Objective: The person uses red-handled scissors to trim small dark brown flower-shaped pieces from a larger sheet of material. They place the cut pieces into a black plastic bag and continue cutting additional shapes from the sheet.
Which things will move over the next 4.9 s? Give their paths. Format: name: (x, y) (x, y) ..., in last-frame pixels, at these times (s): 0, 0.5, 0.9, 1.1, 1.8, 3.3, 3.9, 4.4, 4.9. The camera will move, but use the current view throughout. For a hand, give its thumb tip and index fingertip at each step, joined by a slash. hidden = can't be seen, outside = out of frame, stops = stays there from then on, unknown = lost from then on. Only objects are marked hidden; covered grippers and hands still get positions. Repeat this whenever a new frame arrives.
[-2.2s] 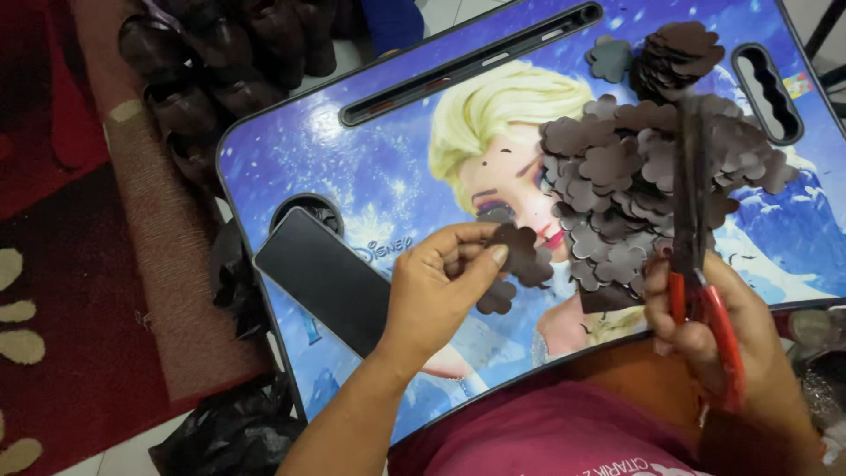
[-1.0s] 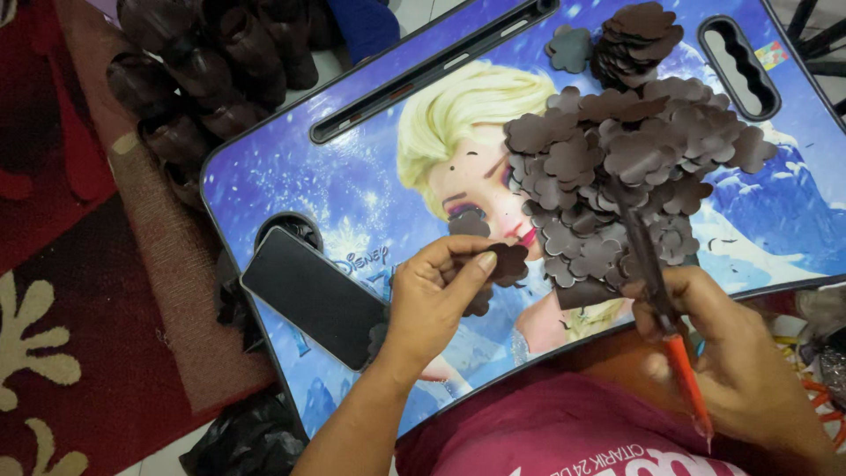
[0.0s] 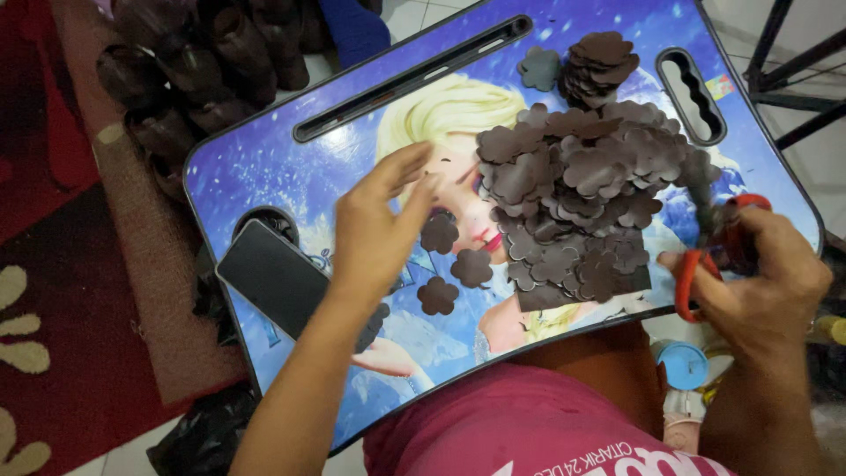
red-handled scissors: (714, 235) (589, 273) (600, 267) (746, 198) (688, 181) stops
dark brown flower cutout: (402, 259) (346, 284) (337, 280) (332, 278) (366, 288) (391, 251) (403, 253) (406, 243) (397, 250)
left hand: (434, 180)/(422, 143) (358, 276)/(347, 256) (349, 281)/(340, 259) (342, 289)/(316, 261) (373, 286)/(366, 270) (384, 256)/(380, 220) (423, 259)/(419, 246) (395, 247)/(392, 235) (391, 258)/(385, 254)
right hand: (665, 251)/(728, 224) (571, 308)/(566, 253) (560, 299)/(565, 251) (655, 240)/(695, 226) (569, 260)/(603, 224) (427, 246)/(413, 240) (475, 264)/(480, 241) (414, 269)/(416, 235) (445, 248)/(445, 229)

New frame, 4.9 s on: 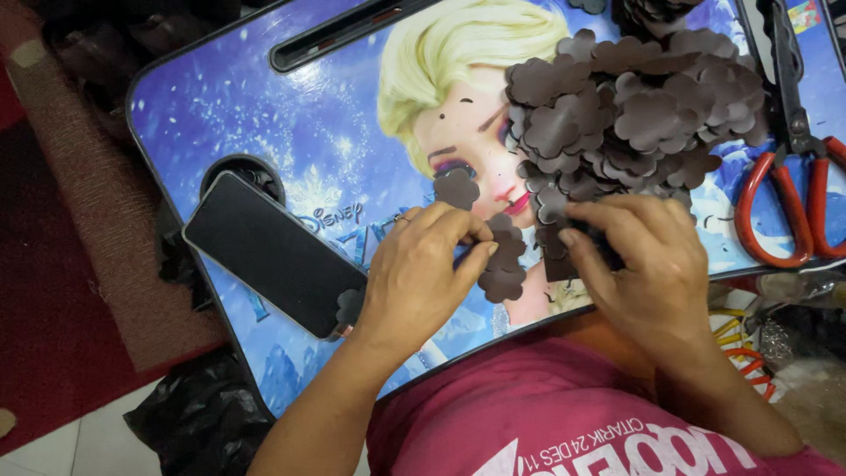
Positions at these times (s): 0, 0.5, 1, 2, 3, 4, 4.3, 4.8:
dark brown flower cutout: (500, 238) (518, 245) (528, 234) (537, 235) (544, 249) (547, 257) (537, 245) (551, 269)
left hand: (490, 249)/(480, 243) (496, 239)/(484, 229) (519, 255)/(516, 237) (532, 269)/(526, 256) (528, 270)/(525, 253) (534, 268)/(535, 255) (527, 269)/(526, 256) (552, 291)/(543, 279)
right hand: (568, 235)/(576, 209) (545, 254)/(551, 227) (549, 246)/(558, 237) (548, 255)/(562, 248) (550, 259)/(562, 256) (564, 267)/(567, 262) (558, 262)/(566, 252) (566, 284)/(578, 277)

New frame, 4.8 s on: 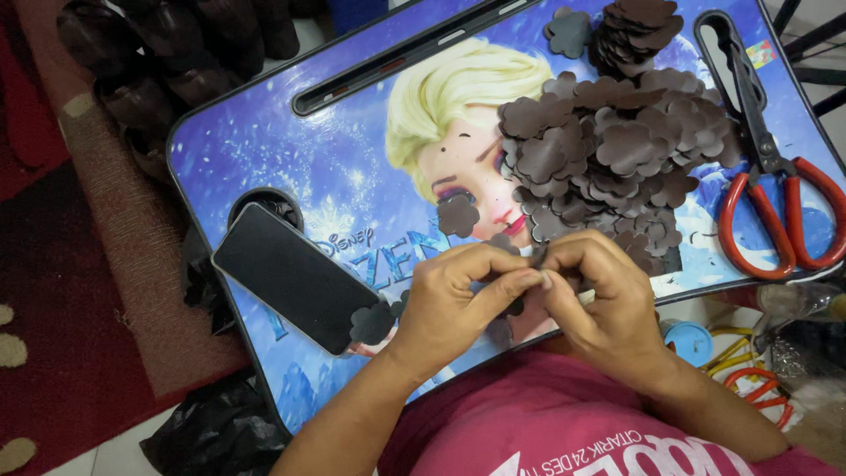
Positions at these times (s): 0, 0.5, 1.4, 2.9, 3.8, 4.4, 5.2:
dark brown flower cutout: (531, 262) (574, 264) (650, 161) hidden hidden hidden hidden
dark brown flower cutout: (457, 216) (457, 216) (458, 221) (517, 240) (524, 237) (525, 255) (518, 238)
left hand: (531, 278)/(525, 269) (484, 240)/(493, 235) (447, 220)/(442, 197) (504, 256)/(504, 239) (509, 254)/(508, 240) (506, 248)/(503, 241) (522, 259)/(507, 237)
right hand: (546, 275)/(555, 269) (621, 275)/(620, 273) (654, 177)/(663, 164) (529, 253)/(530, 241) (528, 250)/(537, 242) (548, 256)/(551, 252) (534, 252)/(536, 236)

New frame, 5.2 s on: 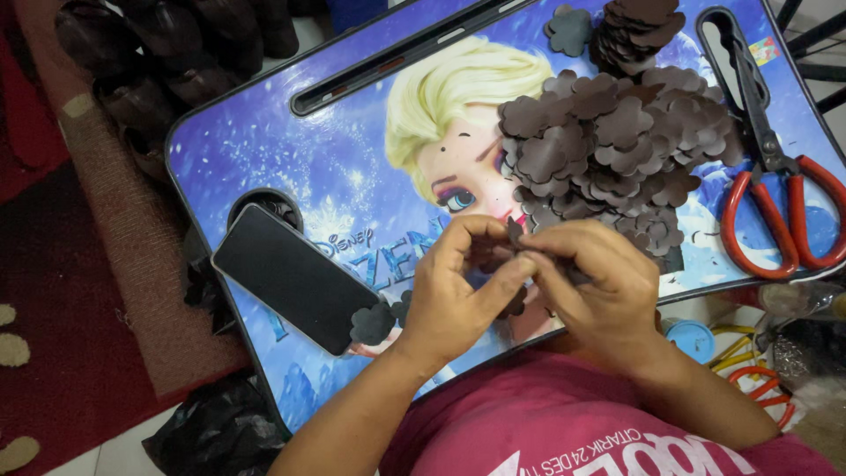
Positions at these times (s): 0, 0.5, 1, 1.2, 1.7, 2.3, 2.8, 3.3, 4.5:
dark brown flower cutout: (517, 239) (544, 251) (525, 247) (525, 244) (640, 137) hidden hidden hidden hidden
dark brown flower cutout: hidden hidden hidden hidden (501, 259) (516, 238) (519, 233) (525, 234) (524, 245)
left hand: (521, 262)/(506, 239) (509, 259)/(509, 244) (501, 247)/(513, 241) (509, 254)/(512, 244) (505, 277)/(502, 235) (505, 259)/(506, 235) stops
right hand: (533, 254)/(535, 238) (583, 229)/(588, 221) (543, 250)/(546, 236) (537, 253)/(542, 209) (627, 164)/(655, 130) (527, 243)/(527, 227) (534, 254)/(534, 241) (538, 256)/(537, 247) (529, 256)/(540, 256)

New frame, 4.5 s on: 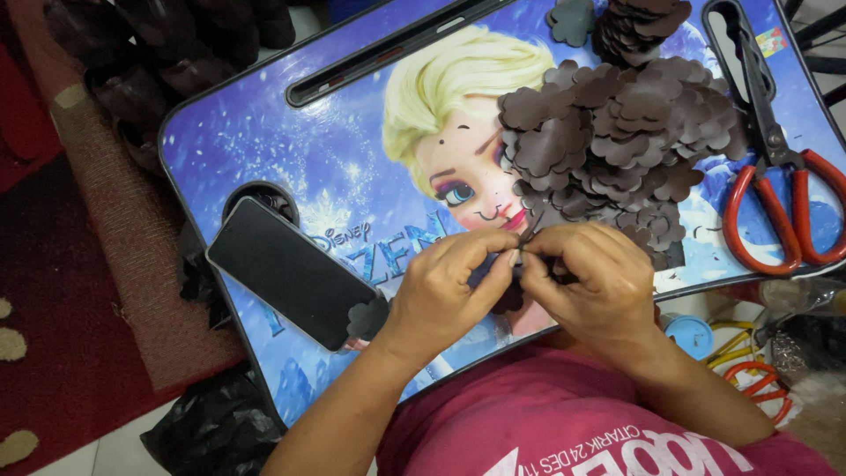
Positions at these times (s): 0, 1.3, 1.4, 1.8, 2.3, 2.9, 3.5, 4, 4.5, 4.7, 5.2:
dark brown flower cutout: (524, 241) (526, 246) (528, 244) (517, 262) (514, 237) (568, 220) (521, 243) (673, 101) hidden hidden hidden
dark brown flower cutout: (509, 299) (509, 299) (509, 299) (509, 299) (509, 299) (509, 299) (509, 299) (509, 299) (506, 298) (508, 299) (473, 243)
left hand: (509, 259)/(508, 243) (517, 269)/(511, 250) (517, 261)/(511, 247) (498, 249)/(491, 237) (510, 259)/(500, 244) (473, 229)/(469, 221) (505, 255)/(506, 242) (509, 285)/(505, 259) (510, 319)/(510, 293) (509, 329)/(503, 298) (456, 228)/(479, 222)
right hand: (528, 252)/(540, 252) (538, 258)/(542, 249) (538, 262)/(543, 255) (536, 259)/(540, 252) (531, 250)/(528, 243) (599, 224)/(603, 219) (538, 248)/(533, 241) (670, 150)/(670, 121) (534, 268)/(543, 252) (532, 274)/(542, 258) (549, 263)/(554, 247)

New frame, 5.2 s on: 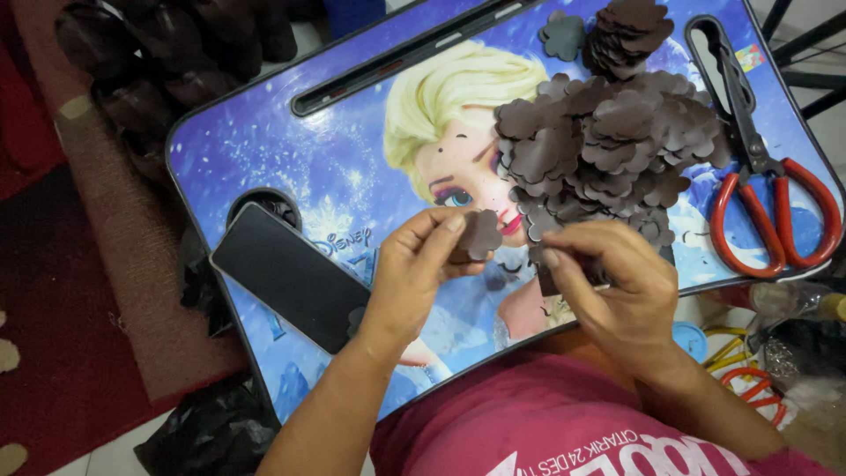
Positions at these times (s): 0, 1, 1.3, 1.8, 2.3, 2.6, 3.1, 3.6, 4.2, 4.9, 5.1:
dark brown flower cutout: (476, 235) (520, 243) (518, 244) (518, 246) (518, 242) (519, 243) (520, 240) (513, 254) (513, 247) (498, 240) (509, 243)
left hand: (459, 220)/(481, 215) (506, 252)/(508, 238) (505, 253)/(507, 241) (506, 254)/(507, 242) (511, 253)/(505, 240) (512, 253)/(507, 242) (508, 255)/(504, 243) (500, 267)/(492, 253) (485, 245)/(484, 237) (472, 237)/(473, 231) (481, 243)/(485, 234)
right hand: (549, 253)/(553, 236) (531, 257)/(531, 244) (533, 258)/(531, 245) (529, 259)/(529, 247) (528, 253)/(534, 241) (529, 251)/(535, 241) (524, 251)/(536, 246) (519, 264)/(528, 255) (545, 255)/(551, 250) (565, 274)/(560, 262) (525, 259)/(526, 240)

